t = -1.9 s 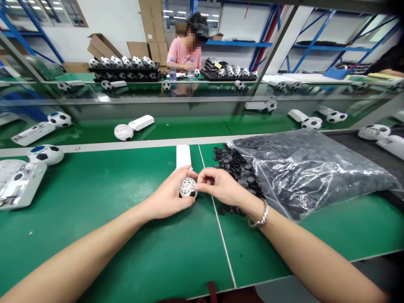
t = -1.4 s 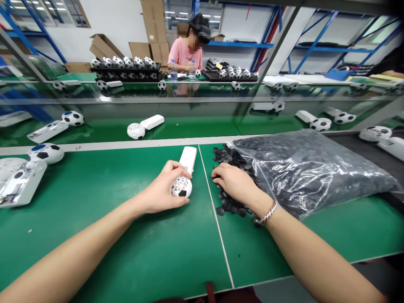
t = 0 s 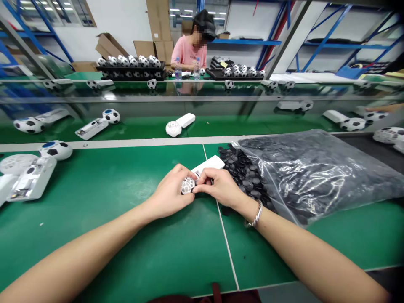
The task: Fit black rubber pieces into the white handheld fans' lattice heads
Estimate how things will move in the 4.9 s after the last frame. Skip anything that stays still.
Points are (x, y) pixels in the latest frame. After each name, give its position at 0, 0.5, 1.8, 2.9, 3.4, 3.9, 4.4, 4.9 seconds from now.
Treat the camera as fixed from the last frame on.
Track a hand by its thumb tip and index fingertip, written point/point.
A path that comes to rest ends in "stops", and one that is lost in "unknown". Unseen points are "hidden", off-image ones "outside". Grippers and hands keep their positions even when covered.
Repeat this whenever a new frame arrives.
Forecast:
white handheld soccer-ball fan: (198, 175) (159, 117) (209, 111) stops
white handheld soccer-ball fan: (179, 125) (179, 125) (179, 125) (240, 128) (236, 127) (190, 178) stops
left hand: (193, 193)/(198, 182) (158, 133)/(156, 126) (207, 129)/(209, 122) (223, 133)/(238, 137) (216, 140)/(220, 134) (186, 185)/(189, 162) (195, 190)/(194, 158) (201, 186)/(198, 164)
right hand: (193, 190)/(200, 189) (224, 174)/(225, 167) (224, 172)/(219, 172) (219, 175)/(216, 172) (223, 164)/(216, 162) (218, 172)/(212, 171) (205, 186)/(203, 186) (203, 183)/(205, 181)

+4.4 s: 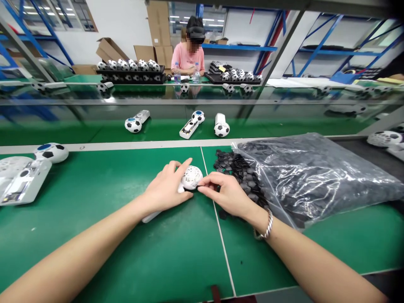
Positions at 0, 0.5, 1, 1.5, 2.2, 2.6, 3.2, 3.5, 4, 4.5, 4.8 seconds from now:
white handheld soccer-ball fan: (186, 182) (186, 182) (186, 183) (177, 178) (181, 178) (181, 178) (182, 178) (182, 178) (183, 178) (181, 177) (180, 174)
black rubber piece: (197, 187) (196, 186) (192, 190) (180, 185) (180, 187) (179, 187) (180, 186) (180, 186) (179, 188) hidden hidden
black rubber piece: hidden hidden hidden (210, 176) (197, 190) (196, 189) (194, 187) (195, 185) (194, 190) (185, 191) hidden
black rubber piece: hidden hidden hidden (199, 165) (199, 165) (199, 165) (199, 165) (199, 165) (199, 164) (201, 175) (196, 180)
left hand: (192, 193)/(191, 160) (197, 189)/(194, 167) (186, 190)/(196, 169) (172, 182)/(190, 165) (178, 189)/(192, 169) (197, 196)/(193, 171) (196, 192)/(192, 170) (197, 192)/(191, 171) (195, 197)/(195, 173) (193, 197)/(194, 174) (195, 188)/(197, 179)
right hand: (201, 188)/(199, 189) (199, 186)/(201, 183) (220, 173)/(220, 175) (212, 176)/(212, 177) (200, 188)/(196, 190) (195, 189)/(191, 192) (197, 187)/(199, 186) (196, 186)/(199, 183) (200, 165)/(200, 164) (201, 172)/(201, 177) (199, 179)/(196, 183)

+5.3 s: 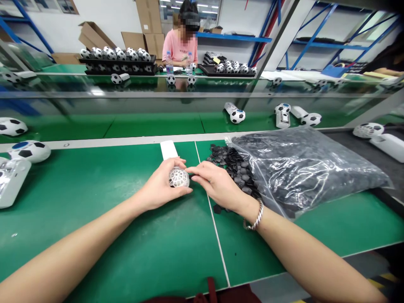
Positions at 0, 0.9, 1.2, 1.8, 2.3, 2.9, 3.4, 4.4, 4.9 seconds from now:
white handheld soccer-ball fan: (175, 168) (177, 169) (178, 167) (175, 171) (183, 171) (184, 170) (181, 170) (175, 119) (175, 119)
white handheld soccer-ball fan: (18, 168) (18, 168) (18, 168) (18, 168) (18, 168) (18, 168) (18, 168) outside (155, 197)
black rubber piece: (187, 179) (184, 186) (184, 186) (175, 189) hidden hidden hidden hidden hidden
left hand: (188, 188)/(187, 173) (183, 189)/(190, 174) (184, 191)/(189, 174) (176, 194)/(185, 172) (176, 193)/(185, 174) (184, 189)/(185, 175) (180, 184)/(185, 171) (38, 160)/(25, 154) (163, 186)/(173, 175)
right hand: (194, 178)/(185, 174) (185, 187)/(189, 187) (200, 161)/(201, 161) (209, 164)/(205, 164) (188, 184)/(187, 184) (184, 182)/(183, 185) (185, 177)/(192, 173) (210, 167)/(208, 166) (202, 172)/(198, 174)

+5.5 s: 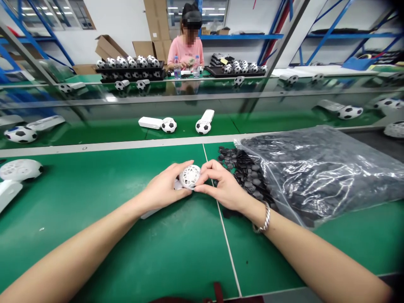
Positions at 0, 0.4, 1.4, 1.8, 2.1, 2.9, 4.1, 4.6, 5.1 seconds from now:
black rubber piece: (193, 188) (192, 186) (187, 187) (187, 187) (187, 189) hidden (177, 190) hidden hidden
black rubber piece: hidden hidden hidden (205, 176) (199, 182) (197, 188) (191, 191) (184, 195) (183, 193)
left hand: (191, 191)/(193, 162) (195, 191)/(195, 164) (181, 185)/(192, 165) (182, 186)/(193, 165) (195, 196)/(192, 166) (201, 192)/(200, 171) (195, 201)/(194, 171) (186, 201)/(197, 174) (195, 201)/(197, 173)
right hand: (196, 189)/(198, 187) (195, 188)/(200, 174) (222, 168)/(221, 170) (210, 175)/(206, 177) (207, 183)/(200, 186) (199, 187)/(198, 175) (211, 167)/(209, 167) (215, 171)/(206, 170) (211, 179)/(202, 178)

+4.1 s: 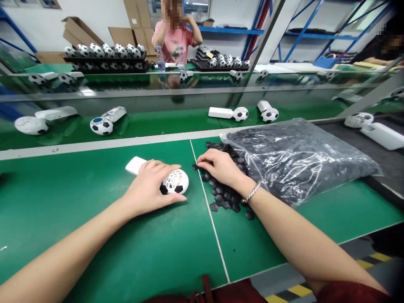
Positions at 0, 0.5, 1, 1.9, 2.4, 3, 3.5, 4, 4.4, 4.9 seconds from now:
white handheld soccer-ball fan: (169, 178) (166, 178) (167, 177) (168, 177) (168, 176) (167, 174) (171, 175) (172, 174) (175, 174) (178, 178)
black rubber piece: (179, 189) (171, 193) (170, 191) (164, 191) (166, 191) hidden hidden hidden hidden hidden
black rubber piece: hidden hidden hidden hidden hidden (180, 186) (180, 189) (179, 190) (167, 189) (165, 194)
left hand: (183, 199)/(181, 169) (174, 200)/(184, 171) (183, 198)/(184, 170) (171, 198)/(186, 174) (172, 197)/(186, 173) (183, 194)/(186, 175) (180, 194)/(186, 178) (179, 197)/(185, 178) (169, 195)/(183, 175) (167, 199)/(184, 177)
right hand: (198, 163)/(197, 163) (203, 167)/(194, 166) (199, 175)/(189, 175) (195, 169)/(190, 168) (194, 174)/(189, 174) (182, 187)/(182, 186) (184, 178)/(190, 175) (199, 170)/(197, 171) (208, 166)/(202, 166) (184, 190)/(179, 192)

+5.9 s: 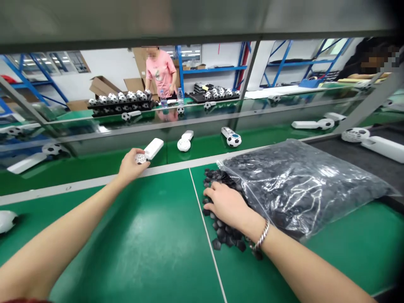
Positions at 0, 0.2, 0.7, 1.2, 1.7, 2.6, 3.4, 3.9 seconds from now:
white handheld soccer-ball fan: (148, 153) (155, 144) (167, 148) stops
white handheld soccer-ball fan: (185, 141) (185, 141) (197, 139) (138, 220) (163, 225) (174, 207) (175, 209) (171, 209)
left hand: (148, 164)/(144, 156) (164, 150)/(160, 142) (195, 151)/(201, 146) (143, 249)/(149, 226) (170, 245)/(166, 218) (186, 219)/(181, 190) (180, 219)/(181, 193) (167, 212)/(185, 193)
right hand: (208, 206)/(207, 198) (210, 200)/(208, 203) (210, 198)/(209, 199) (216, 197)/(215, 202) (215, 193)/(208, 194) (186, 214)/(187, 217) (204, 202)/(204, 202) (208, 200)/(204, 203)

